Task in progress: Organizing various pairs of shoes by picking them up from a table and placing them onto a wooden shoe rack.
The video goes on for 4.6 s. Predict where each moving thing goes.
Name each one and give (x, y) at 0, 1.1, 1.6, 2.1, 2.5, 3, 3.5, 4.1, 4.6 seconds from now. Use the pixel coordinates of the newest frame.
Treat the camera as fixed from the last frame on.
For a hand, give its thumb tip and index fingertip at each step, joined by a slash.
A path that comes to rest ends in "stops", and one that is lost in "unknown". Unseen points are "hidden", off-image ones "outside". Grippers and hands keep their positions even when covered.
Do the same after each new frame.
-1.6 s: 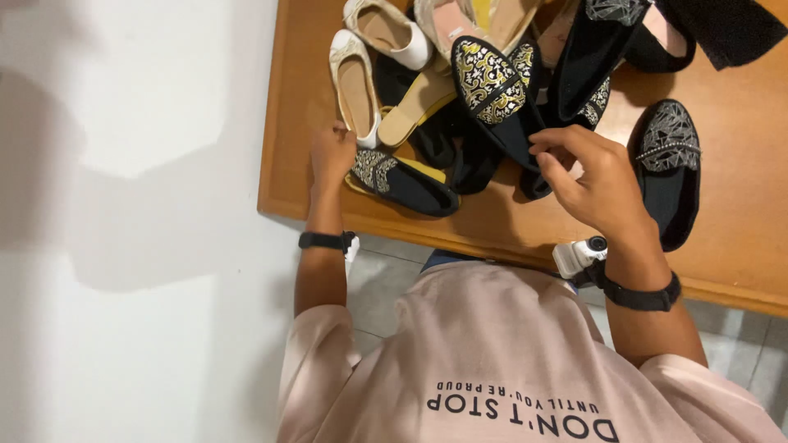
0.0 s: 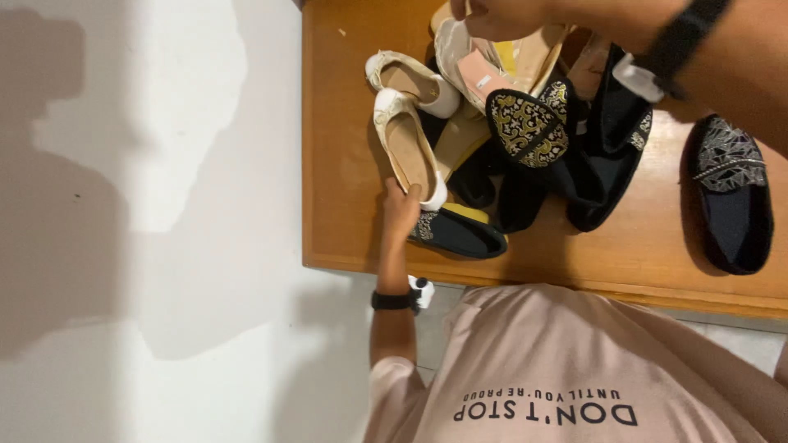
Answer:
white ballet flat with bow: (409, 148) (407, 148) (413, 151) (386, 157) (455, 152) (517, 156) (516, 148) (552, 165) outside
white ballet flat with bow: (412, 82) (407, 80) (486, 95) (618, 121) (599, 145) (588, 152) (594, 155) (622, 167) outside
left hand: (415, 186)/(402, 180) (422, 179)/(411, 176) (428, 186)/(415, 180) (410, 203)/(388, 192) (448, 199)/(429, 170) (511, 190)/(484, 162) (510, 184)/(501, 175) (544, 215)/(537, 203) (775, 370)/(763, 331)
right hand: (501, 26)/(502, 13) (451, 91)/(441, 88) unknown

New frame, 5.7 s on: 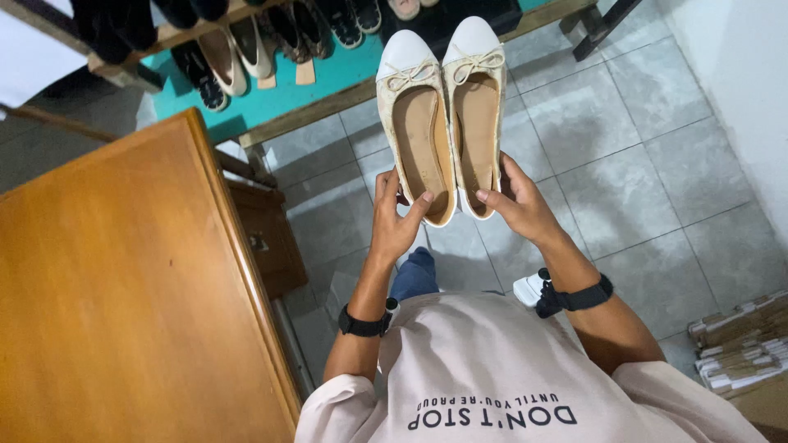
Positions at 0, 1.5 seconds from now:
white ballet flat with bow: (417, 126) outside
white ballet flat with bow: (475, 116) outside
left hand: (428, 196)/(410, 166) outside
right hand: (481, 195)/(484, 153) outside

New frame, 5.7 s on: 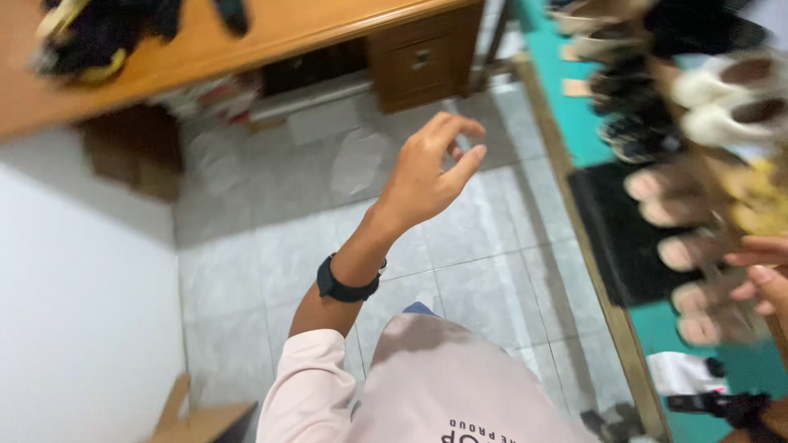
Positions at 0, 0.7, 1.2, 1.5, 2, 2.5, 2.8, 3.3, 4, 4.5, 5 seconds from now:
black loafer with gold and white pattern: hidden hidden outside outside outside outside outside (45, 16) outside stops
left hand: (481, 153)/(480, 134) (193, 99)/(194, 97) (126, 31)/(127, 33) outside outside outside outside outside outside outside (37, 9)/(12, 2)
right hand: (719, 258)/(701, 263) (368, 47)/(367, 41) outside outside outside outside outside outside outside outside outside

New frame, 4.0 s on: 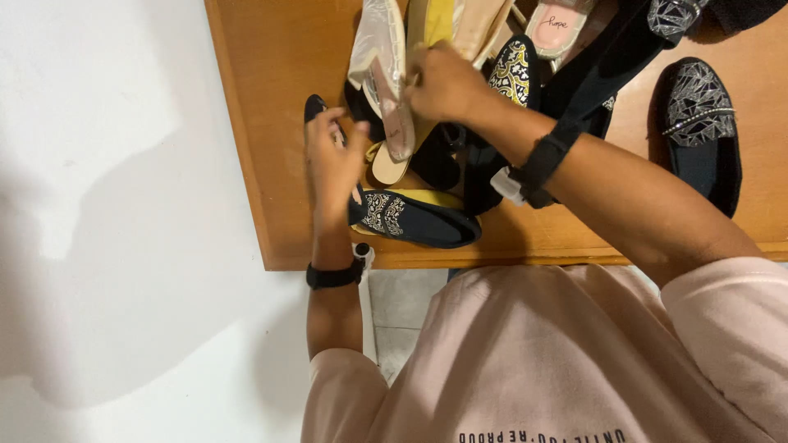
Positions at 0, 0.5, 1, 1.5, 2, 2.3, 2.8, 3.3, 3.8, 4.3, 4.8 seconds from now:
cream lace mule with pink insole: (382, 76) (371, 71) (361, 89) (355, 97) stops
yellow slingback flat: (396, 158) (396, 158) (396, 158) (396, 158) (424, 121) (457, 89) (554, 47) (590, 78) (582, 91) (563, 115) (636, 125)
yellow slingback flat: (430, 22) (430, 22) (430, 22) (430, 22) (430, 22) (430, 22) (430, 22) (424, 25) (420, 60) (477, 142) (557, 147)
white ballet flat with bow: (483, 27) (483, 25) (479, 48) stops
left hand: (364, 128)/(338, 112) (372, 132)/(340, 115) (357, 154)/(324, 142) (419, 165)/(381, 143) (407, 166)/(417, 167) (433, 146)/(458, 140) (460, 66)/(462, 47) (415, 74)/(398, 29) (407, 67)/(403, 53) (457, 132)/(462, 91) (526, 150)/(521, 87)
right hand: (410, 97)/(414, 78) (461, 91)/(459, 37) (497, 80)/(503, 39) (473, 108)/(478, 104) (464, 93)/(474, 98) (463, 92)/(462, 81) (575, 42)/(568, 17) (620, 70)/(603, 56) (607, 75)/(590, 63) (594, 91)/(579, 65) (672, 115)/(686, 48)

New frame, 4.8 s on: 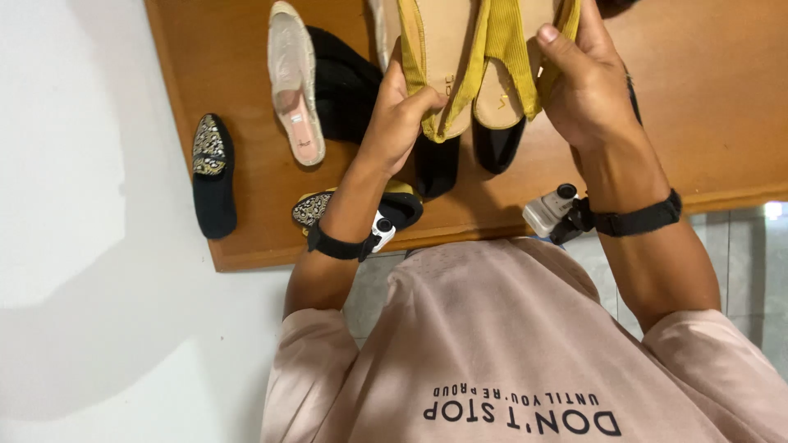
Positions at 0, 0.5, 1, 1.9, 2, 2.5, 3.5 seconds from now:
yellow slingback flat: (520, 52) (617, 57) outside outside outside outside outside
yellow slingback flat: (443, 59) (534, 37) outside outside outside outside outside
left hand: (438, 94)/(429, 37) (498, 114)/(505, 68) (671, 155)/(692, 93) outside outside outside outside
right hand: (543, 35)/outside (600, 96)/(615, 39) outside outside outside outside outside

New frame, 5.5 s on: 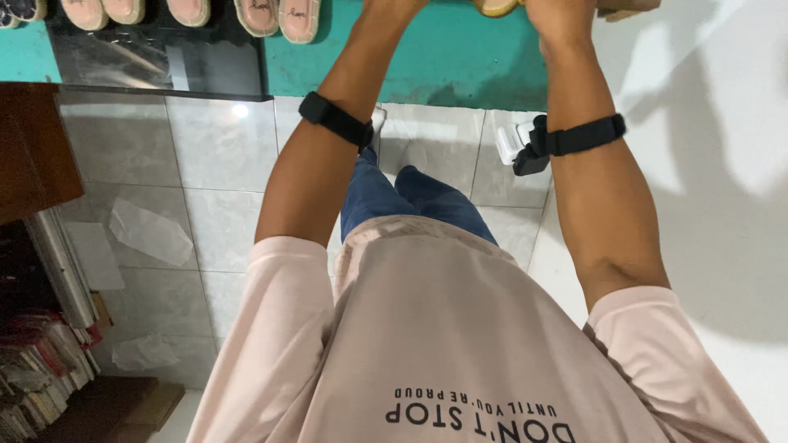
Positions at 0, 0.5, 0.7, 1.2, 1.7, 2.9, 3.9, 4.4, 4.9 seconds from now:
yellow slingback flat: (499, 6) outside outside outside hidden hidden hidden hidden hidden

